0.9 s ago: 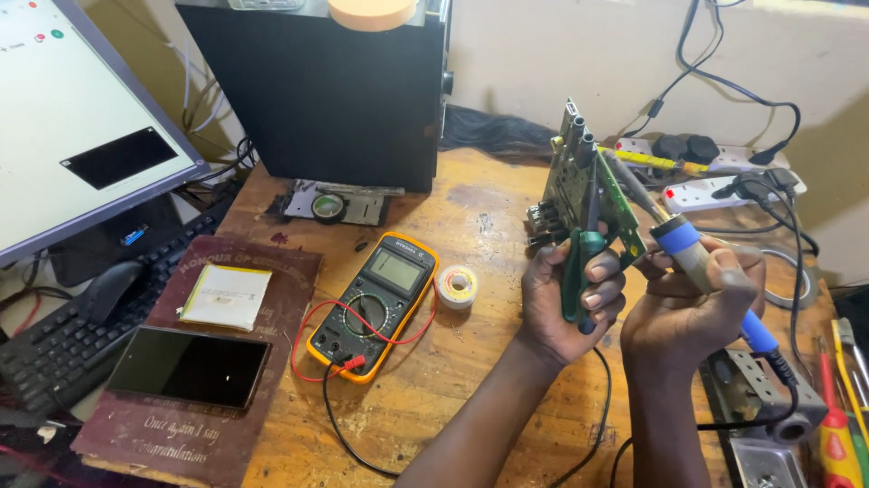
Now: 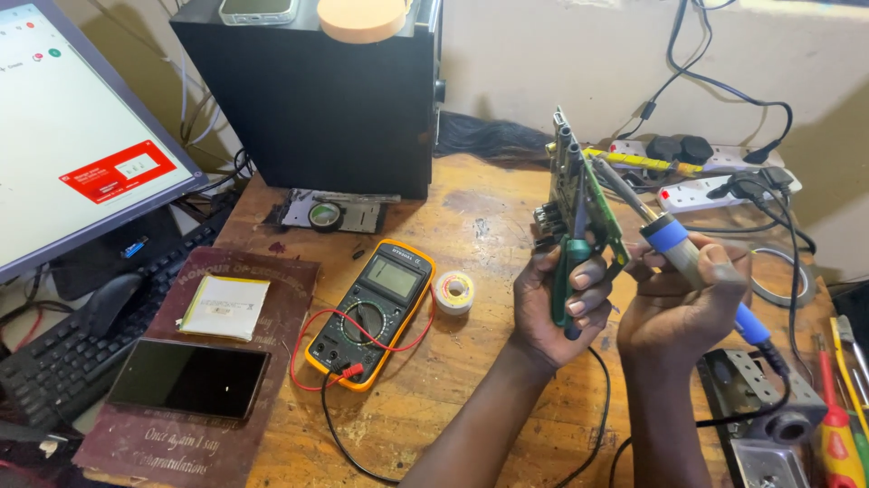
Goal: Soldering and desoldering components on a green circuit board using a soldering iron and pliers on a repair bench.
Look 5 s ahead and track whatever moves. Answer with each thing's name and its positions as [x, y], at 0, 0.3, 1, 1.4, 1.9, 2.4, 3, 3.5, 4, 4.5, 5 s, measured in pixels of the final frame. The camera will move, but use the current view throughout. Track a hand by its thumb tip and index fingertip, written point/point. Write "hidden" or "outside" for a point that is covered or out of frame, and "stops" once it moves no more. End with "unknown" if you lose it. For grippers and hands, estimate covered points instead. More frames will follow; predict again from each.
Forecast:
green circuit board: [587, 198] [595, 202] [583, 211] [585, 213] [587, 212] [594, 213] [590, 212] [591, 211] [592, 210] [599, 210] [601, 209]
green-handled pliers: [574, 251] [567, 241] [551, 218] [555, 230] [562, 232] stops
blue soldering iron: [676, 247] [667, 238] [652, 239] [658, 248] [665, 255] [660, 263] [654, 261] [656, 262] [655, 263] [661, 264] [684, 250]
left hand: [559, 253]/[590, 242] [542, 242]/[580, 250] [551, 232]/[561, 225] [560, 233]/[567, 220] [556, 226]/[567, 218] [556, 234]/[558, 230] [550, 235]/[567, 219] [547, 236]/[560, 226] [545, 235]/[565, 225] [557, 239]/[581, 227] [552, 239]/[570, 232]
right hand: [709, 256]/[687, 253] [703, 249]/[679, 237] [685, 249]/[665, 237] [689, 257]/[678, 243] [701, 264]/[690, 252] [681, 278]/[683, 270] [678, 273]/[675, 270] [683, 275]/[677, 273] [681, 274]/[673, 271] [682, 278]/[675, 281] [715, 267]/[705, 259]

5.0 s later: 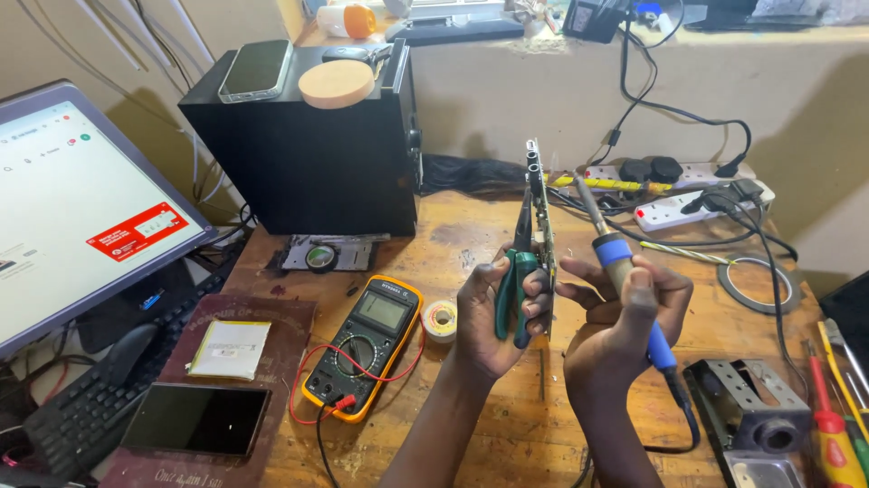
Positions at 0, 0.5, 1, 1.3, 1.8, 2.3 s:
green circuit board: [545, 233] [555, 217] [537, 211] [513, 253] [534, 264] [546, 263]
green-handled pliers: [520, 259] [491, 253] [496, 249] [462, 267] [463, 292] [444, 289]
blue soldering iron: [618, 264] [605, 257] [613, 252] [592, 247] [560, 273] [572, 275]
left hand: [507, 263]/[525, 256] [506, 263]/[498, 233] [532, 259]/[500, 238] [494, 267]/[474, 256] [481, 317]/[468, 286] [442, 310]/[446, 285]
right hand: [642, 277]/[640, 271] [591, 256]/[618, 243] [606, 257]/[623, 233] [547, 267]/[577, 230] [532, 321]/[542, 283] [555, 322]/[552, 275]

